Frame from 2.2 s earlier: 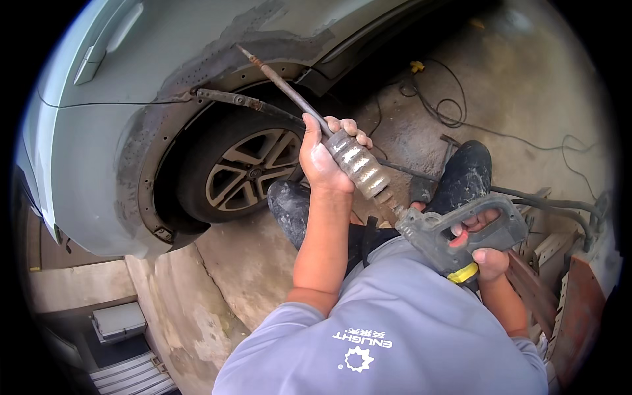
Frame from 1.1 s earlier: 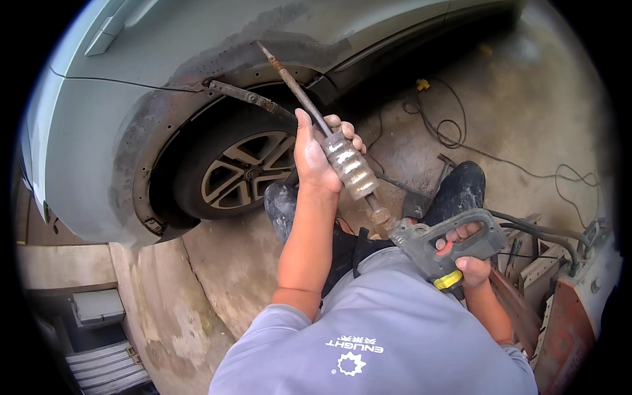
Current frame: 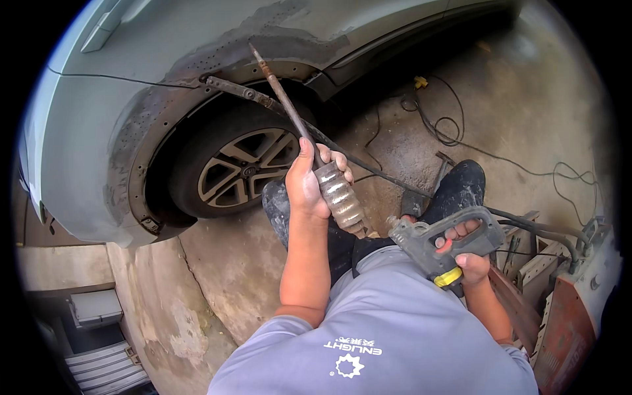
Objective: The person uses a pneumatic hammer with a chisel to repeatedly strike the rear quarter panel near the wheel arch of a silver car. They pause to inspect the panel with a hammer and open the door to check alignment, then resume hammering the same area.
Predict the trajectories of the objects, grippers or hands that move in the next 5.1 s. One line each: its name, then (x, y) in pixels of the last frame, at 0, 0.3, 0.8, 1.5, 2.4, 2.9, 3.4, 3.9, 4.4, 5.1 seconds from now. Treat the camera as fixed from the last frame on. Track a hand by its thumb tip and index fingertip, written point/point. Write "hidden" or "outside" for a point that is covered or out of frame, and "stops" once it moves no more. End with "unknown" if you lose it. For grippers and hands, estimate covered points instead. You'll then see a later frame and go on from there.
slide-hammer dent puller with grey pistol grip: (341, 199) (340, 199) (343, 196) (356, 188) (361, 183) (344, 194) (342, 193) (344, 194) (344, 193) (359, 184)
left hand: (300, 140)/(324, 158) (299, 138)/(324, 157) (300, 135)/(323, 154) (308, 127)/(333, 143) (312, 125)/(344, 138) (309, 134)/(330, 155) (301, 135)/(324, 153) (303, 134)/(326, 153) (301, 133)/(325, 151) (310, 126)/(336, 142)
right hand: (461, 261)/(465, 218) (462, 263)/(465, 219) (465, 265)/(465, 218) (465, 277)/(465, 225) (468, 270)/(467, 225) (464, 263)/(471, 238) (465, 266)/(466, 229) (465, 263)/(466, 228) (466, 265)/(462, 221) (467, 271)/(467, 224)

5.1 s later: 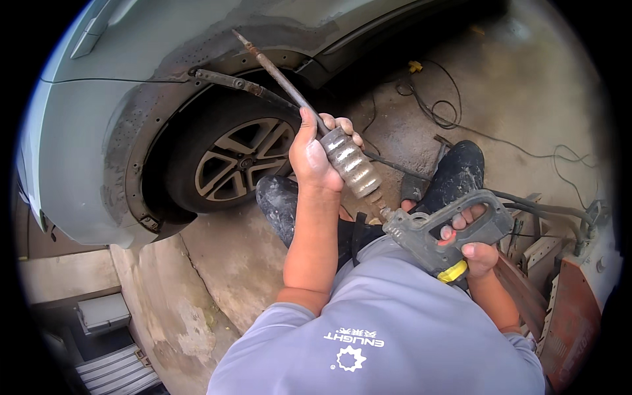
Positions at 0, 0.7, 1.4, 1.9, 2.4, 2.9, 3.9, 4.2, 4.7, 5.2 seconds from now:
slide-hammer dent puller with grey pistol grip: (353, 166) (343, 173) (338, 176) (339, 177) (344, 166) (348, 163) (341, 185) (359, 176) (352, 181) (345, 179)
left hand: (299, 110)/(328, 125) (291, 116)/(320, 132) (290, 121)/(316, 138) (290, 121)/(317, 138) (291, 112)/(319, 128) (296, 111)/(324, 125) (296, 127)/(314, 150) (312, 123)/(338, 141) (304, 127)/(331, 143) (296, 127)/(322, 144)
right hand: (469, 253)/(467, 204) (470, 245)/(470, 208) (465, 244)/(468, 216) (466, 247)/(466, 216) (463, 245)/(463, 207) (467, 246)/(466, 203) (458, 234)/(464, 210) (465, 233)/(470, 213) stops

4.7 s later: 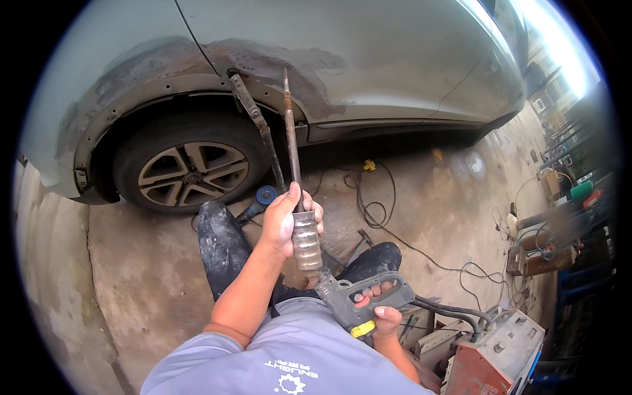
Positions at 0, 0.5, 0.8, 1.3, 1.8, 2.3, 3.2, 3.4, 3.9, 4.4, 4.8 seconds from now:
slide-hammer dent puller with grey pistol grip: (307, 242) (303, 239) (306, 235) (309, 232) (311, 217) (304, 238) (301, 236) (304, 235) (312, 231) (310, 219) (307, 238)
left hand: (291, 182)/(305, 206) (285, 178)/(299, 203) (286, 175)/(301, 198) (291, 174)/(305, 196) (280, 145)/(302, 167) (281, 177)/(297, 203) (281, 177)/(293, 202) (283, 175)/(296, 199) (289, 172)/(303, 195) (282, 143)/(302, 165) (288, 178)/(302, 203)
right hand: (381, 309)/(386, 296) (381, 309)/(386, 290) (382, 314)/(386, 282) (384, 316)/(385, 282) (384, 315)/(390, 277) (383, 310)/(387, 290) (383, 310)/(385, 292) (382, 310)/(380, 289) (384, 311)/(386, 289) (383, 314)/(387, 280) (381, 309)/(385, 284)

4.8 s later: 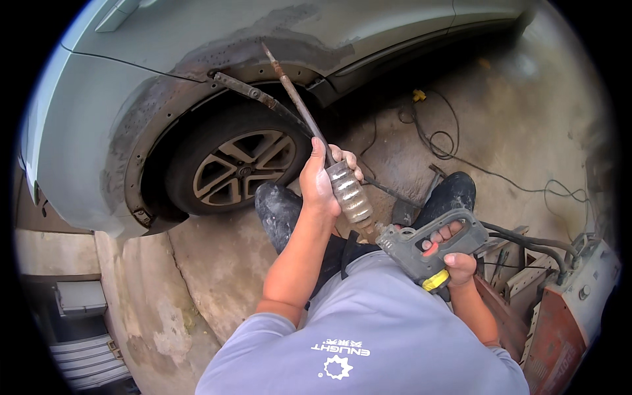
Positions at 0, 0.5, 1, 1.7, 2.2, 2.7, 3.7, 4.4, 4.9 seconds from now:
slide-hammer dent puller with grey pistol grip: (350, 195) (342, 202) (344, 196) (342, 197) (341, 195) (340, 191) (341, 174) (346, 200) (342, 200)
left hand: (312, 139)/(335, 159) (308, 145)/(329, 165) (314, 140)/(332, 161) (307, 139)/(328, 160) (305, 138)/(326, 160) (300, 134)/(323, 154) (286, 105)/(316, 118) (308, 145)/(330, 166) (303, 146)/(325, 165)

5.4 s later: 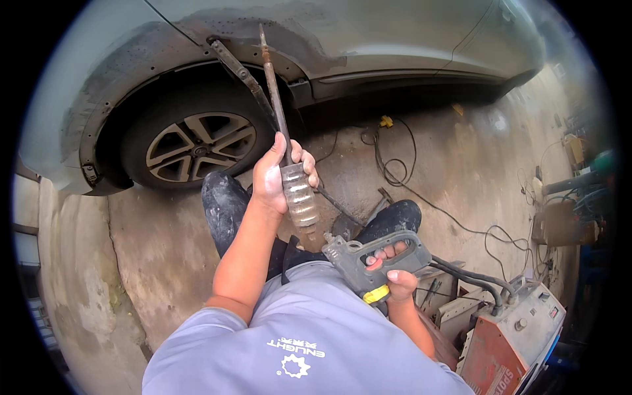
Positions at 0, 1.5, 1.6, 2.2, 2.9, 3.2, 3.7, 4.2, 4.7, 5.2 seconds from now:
right hand: (394, 273)/(398, 254) (389, 272)/(392, 248) (389, 272)/(391, 248) (392, 273)/(395, 253) (387, 275)/(389, 249) (388, 274)/(389, 240) (389, 275)/(392, 248) (389, 272)/(392, 248) (387, 272)/(390, 249) (384, 273)/(384, 248)

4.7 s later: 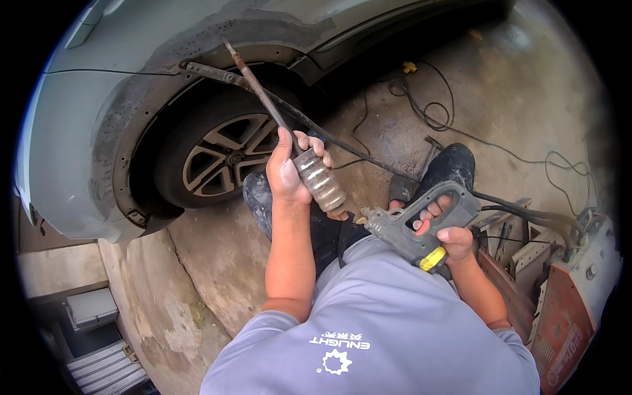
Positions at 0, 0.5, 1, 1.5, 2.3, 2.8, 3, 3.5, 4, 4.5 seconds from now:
slide-hammer dent puller with grey pistol grip: (320, 181) (323, 179) (331, 174) (333, 170) (328, 183) (323, 178) (319, 178) (323, 176) (322, 175) (313, 182)
left hand: (277, 130)/(301, 146) (277, 124)/(301, 141) (287, 120)/(311, 137) (280, 117)/(310, 130) (283, 132)/(310, 149) (279, 127)/(305, 143) (274, 127)/(300, 143) (277, 125)/(304, 139) (270, 124)/(299, 136) (267, 130)/(294, 143)

